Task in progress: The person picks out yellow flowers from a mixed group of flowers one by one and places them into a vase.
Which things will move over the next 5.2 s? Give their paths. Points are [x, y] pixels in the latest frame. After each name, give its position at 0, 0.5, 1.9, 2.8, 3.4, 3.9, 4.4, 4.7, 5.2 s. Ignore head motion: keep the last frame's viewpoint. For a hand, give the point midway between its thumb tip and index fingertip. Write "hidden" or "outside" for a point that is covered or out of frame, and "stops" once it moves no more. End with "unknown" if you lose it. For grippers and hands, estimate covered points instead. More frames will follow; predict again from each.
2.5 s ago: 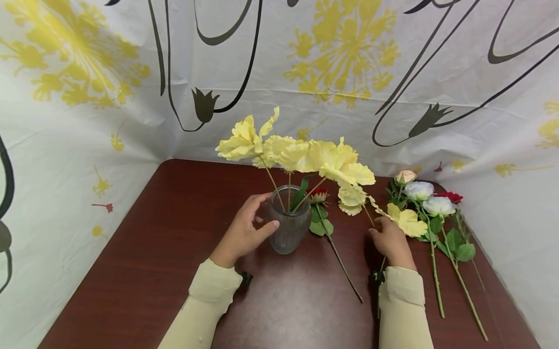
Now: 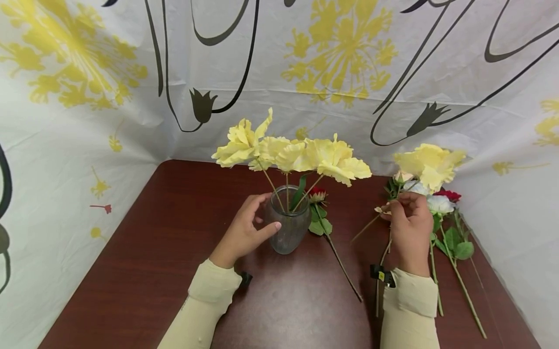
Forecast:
yellow flower: [427, 170] [450, 170] [490, 131] [408, 136] [370, 157] [339, 162] [329, 173] [315, 187] [315, 187]
right hand: [402, 197] [406, 196] [418, 171] [361, 171] [331, 184] [315, 191] [328, 200] [360, 205] [391, 222]

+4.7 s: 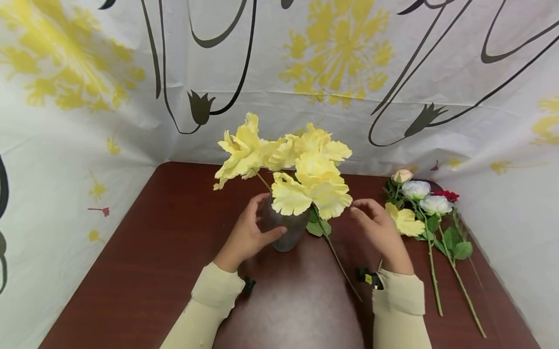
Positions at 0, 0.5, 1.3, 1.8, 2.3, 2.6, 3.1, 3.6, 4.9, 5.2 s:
yellow flower: [405, 221] [405, 221] [398, 220] [396, 217] [386, 209] [392, 205] [381, 208] [378, 209] [397, 174] [411, 176]
right hand: [358, 206] [390, 222] [385, 233] [383, 235] [377, 231] [381, 226] [376, 233] [373, 239] [386, 207] [390, 203]

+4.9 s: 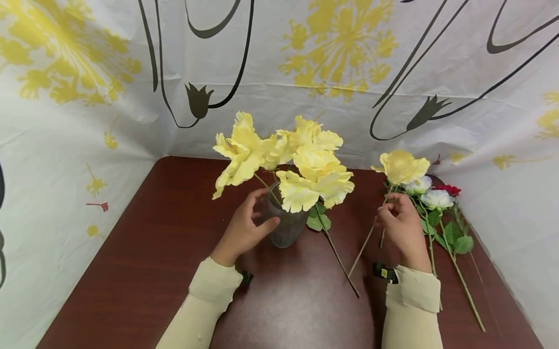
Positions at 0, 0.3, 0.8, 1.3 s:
yellow flower: [401, 170] [419, 172] [468, 176] [486, 162]
right hand: [387, 203] [392, 199] [406, 187] [412, 168]

